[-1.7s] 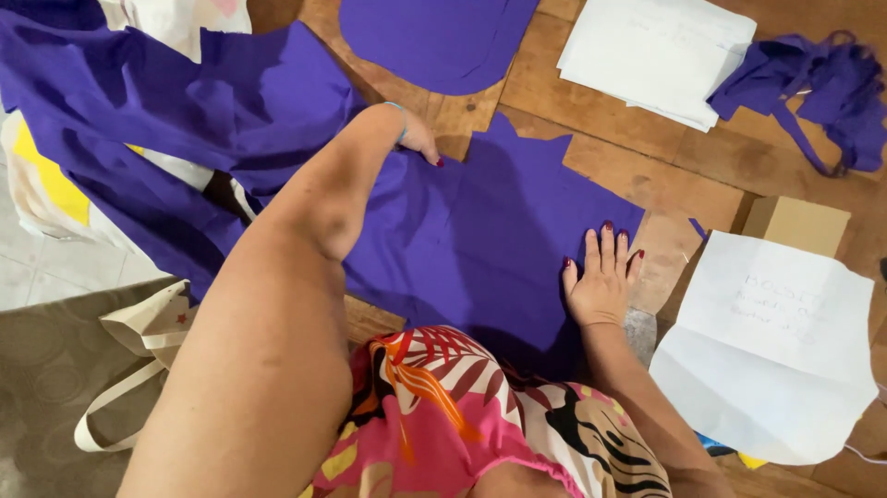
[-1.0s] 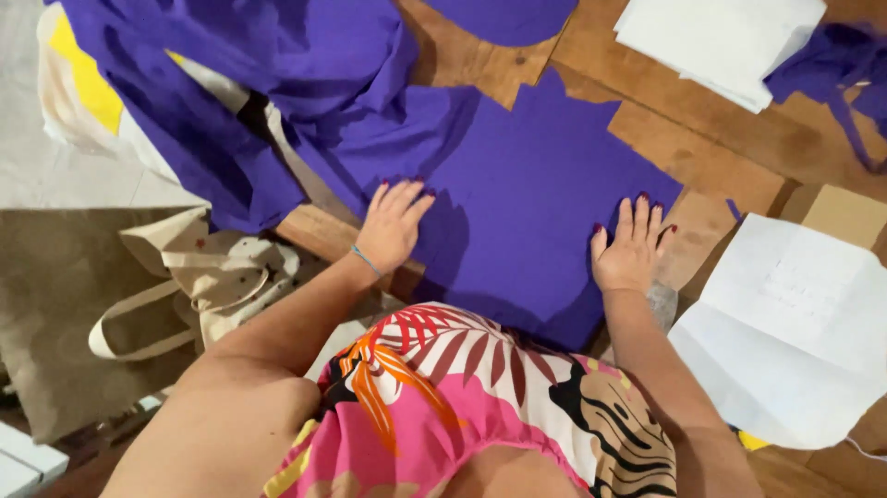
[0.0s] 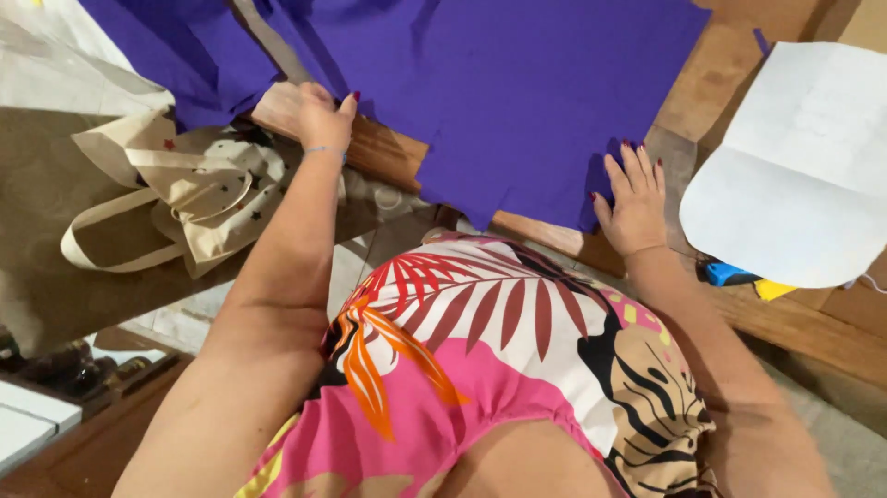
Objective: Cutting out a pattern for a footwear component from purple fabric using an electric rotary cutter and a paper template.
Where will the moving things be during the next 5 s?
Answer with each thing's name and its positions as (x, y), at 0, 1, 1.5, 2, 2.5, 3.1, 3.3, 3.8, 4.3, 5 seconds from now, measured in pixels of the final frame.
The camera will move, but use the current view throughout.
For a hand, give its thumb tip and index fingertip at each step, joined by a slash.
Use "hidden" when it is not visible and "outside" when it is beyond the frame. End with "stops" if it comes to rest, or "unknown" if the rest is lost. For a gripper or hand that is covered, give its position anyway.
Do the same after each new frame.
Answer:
large purple fabric: (450, 48) (464, 47) (457, 50) (461, 34) (462, 38) (459, 24) stops
white paper template with handwriting: (801, 166) (801, 166) (801, 166) (801, 166) (801, 166) (801, 166) (801, 166) (801, 166) (786, 162) (594, 120)
left hand: (352, 95)/(326, 98) (438, 172)/(426, 170) (444, 164)/(430, 160) (455, 92)/(457, 43) (453, 95)/(456, 43) (509, 133)/(524, 79) (508, 132)/(514, 73) (454, 168)/(455, 119) (456, 169)/(458, 115) (487, 176)/(483, 107)
right hand: (599, 195)/(607, 158) (584, 210)/(595, 219) (606, 196)/(619, 203) (656, 54)/(677, 64) (664, 66)/(681, 63) (539, 149)/(563, 103) (581, 157)/(620, 116) (721, 209)/(740, 195) (863, 177)/outside (586, 174)/(578, 167)

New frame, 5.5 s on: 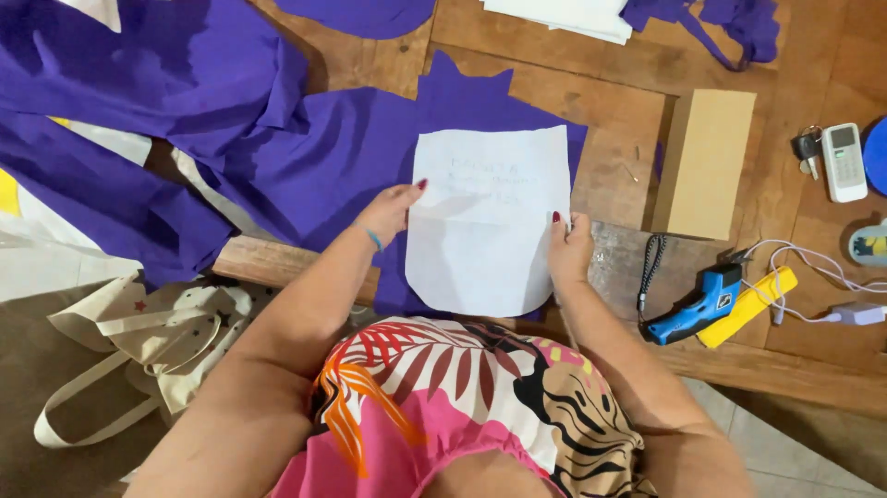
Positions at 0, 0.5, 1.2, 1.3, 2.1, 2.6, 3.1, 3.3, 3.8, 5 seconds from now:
white paper template with handwriting: (489, 221) (482, 211) (483, 212) (483, 209) (484, 206) (490, 203) (499, 199) (496, 207) stops
left hand: (425, 184)/(427, 190) (427, 186)/(412, 189) (414, 188)/(396, 188) (385, 197)/(378, 182) (359, 223)/(360, 194) stops
right hand: (560, 218)/(565, 219) (541, 222)/(550, 228) (543, 218)/(553, 227) (552, 215)/(563, 226) (560, 174)/(574, 186) (568, 175)/(581, 188) (580, 193)/(588, 213) (563, 260)/(567, 269) (548, 305)/(558, 313) (508, 229)/(534, 193)

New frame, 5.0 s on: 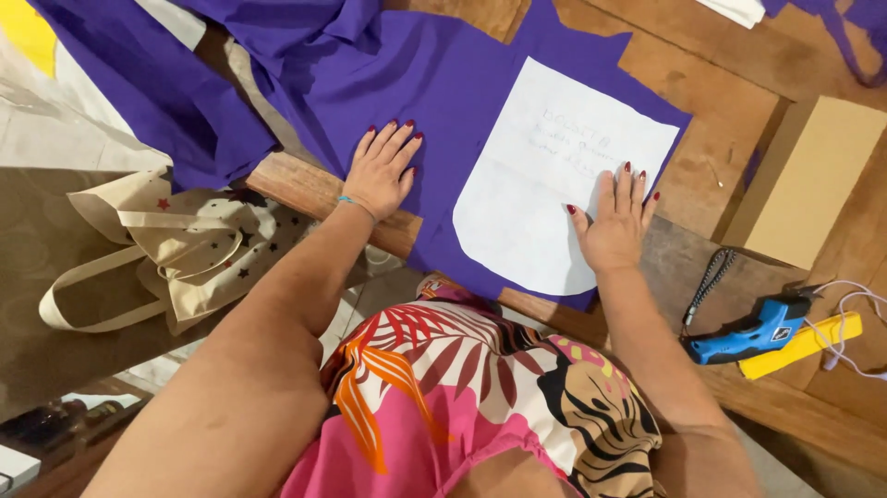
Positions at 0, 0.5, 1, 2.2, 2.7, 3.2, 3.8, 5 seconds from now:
left hand: (413, 169)/(420, 136) (413, 169)/(420, 136) (512, 179)/(524, 141) (517, 202)/(535, 155) (516, 203)/(537, 156) (634, 199)/(659, 175) (649, 223)/(671, 172) (648, 230)/(678, 173)
right hand: (571, 208)/(608, 175) (566, 207)/(607, 174) (576, 204)/(606, 175) (653, 171)/(661, 172) (605, 246)/(630, 218) (600, 250)/(633, 217) (586, 316)/(595, 287) (577, 266)/(584, 244)

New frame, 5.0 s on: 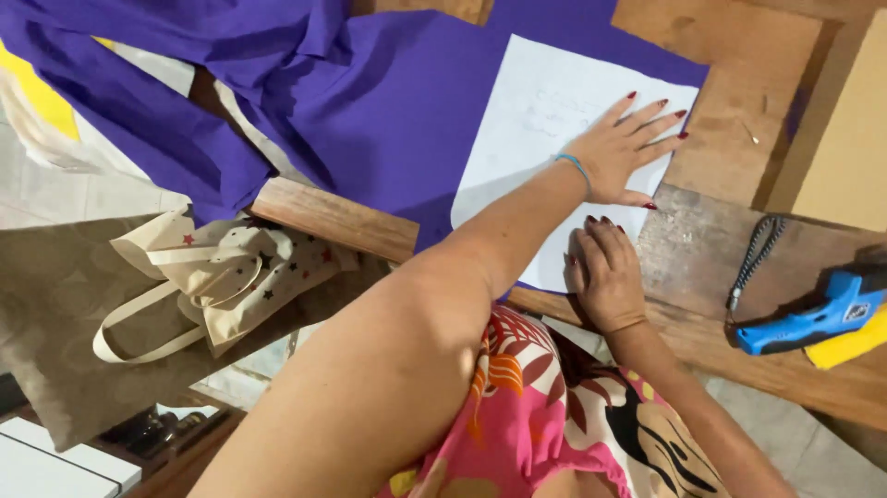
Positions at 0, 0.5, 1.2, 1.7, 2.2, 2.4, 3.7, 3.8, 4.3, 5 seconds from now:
small sewing pin: (750, 133) (750, 133) (750, 133) (750, 133) (750, 133) (750, 133) (750, 133) (750, 133) (729, 119) (699, 99)
left hand: (654, 207)/(684, 136) (491, 137)/(476, 133) (485, 160)/(466, 159) (482, 157)/(464, 157) (575, 176)/(585, 133) (553, 143)/(554, 91) (559, 145)/(575, 87) (558, 143)/(578, 82) stops
right hand: (576, 255)/(579, 231) (564, 259)/(564, 229) (563, 263)/(562, 234) (561, 263)/(561, 234) (561, 264)/(562, 234) (561, 266)/(562, 235) (582, 145)/(610, 95) (591, 142)/(613, 97) (725, 149)/(730, 146) (703, 112)/(714, 97)

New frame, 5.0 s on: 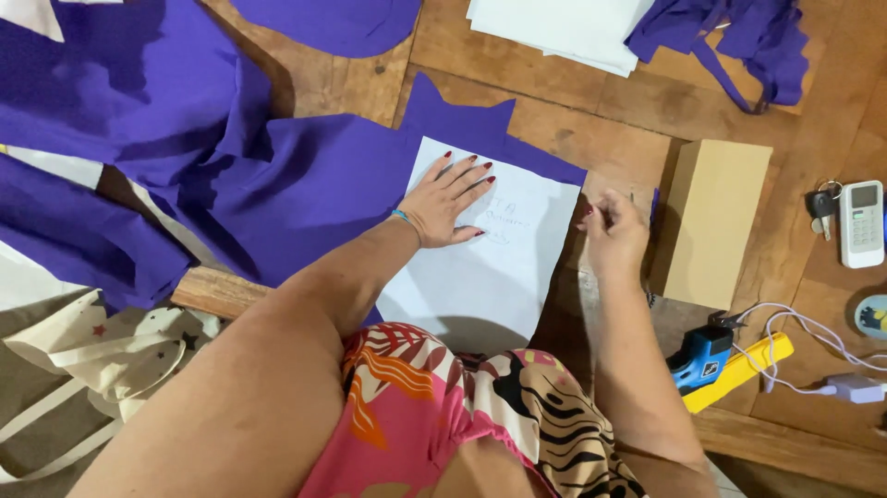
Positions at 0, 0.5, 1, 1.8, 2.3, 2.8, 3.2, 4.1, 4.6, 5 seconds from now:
small sewing pin: (588, 203) (507, 176) (508, 171) (509, 171) (507, 170) (505, 170) (500, 170) (489, 169) (498, 170) (498, 170)
right hand: (592, 211)/(599, 200) (514, 183)/(508, 171) (515, 173)/(508, 171) (520, 174)/(511, 174) (521, 177)/(509, 171) (515, 175)/(510, 170) (512, 177)/(506, 170) (500, 177)/(497, 169) (539, 177)/(544, 171) (499, 209)/(521, 173)

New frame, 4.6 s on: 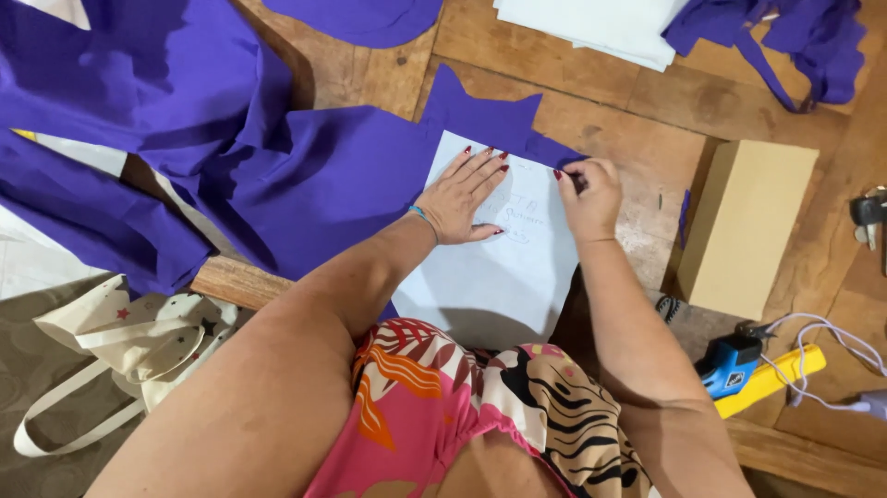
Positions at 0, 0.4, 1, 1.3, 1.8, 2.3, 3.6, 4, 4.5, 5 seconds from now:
left hand: (500, 231)/(506, 169) (500, 233)/(509, 174) (491, 235)/(504, 209) (446, 295)/(446, 253) (425, 308)/(424, 265) (423, 307)/(427, 264) (429, 374)/(440, 352) (423, 361)/(435, 348) (484, 262)/(503, 218) (490, 246)/(509, 193)
right hand: (562, 173)/(568, 167) (519, 206)/(543, 170) (472, 277)/(496, 237) (474, 278)/(493, 238) (460, 334)/(463, 298) (528, 358)/(515, 336) (532, 354)/(517, 330) (533, 354)/(517, 327) (533, 352)/(520, 324) (545, 254)/(541, 246)

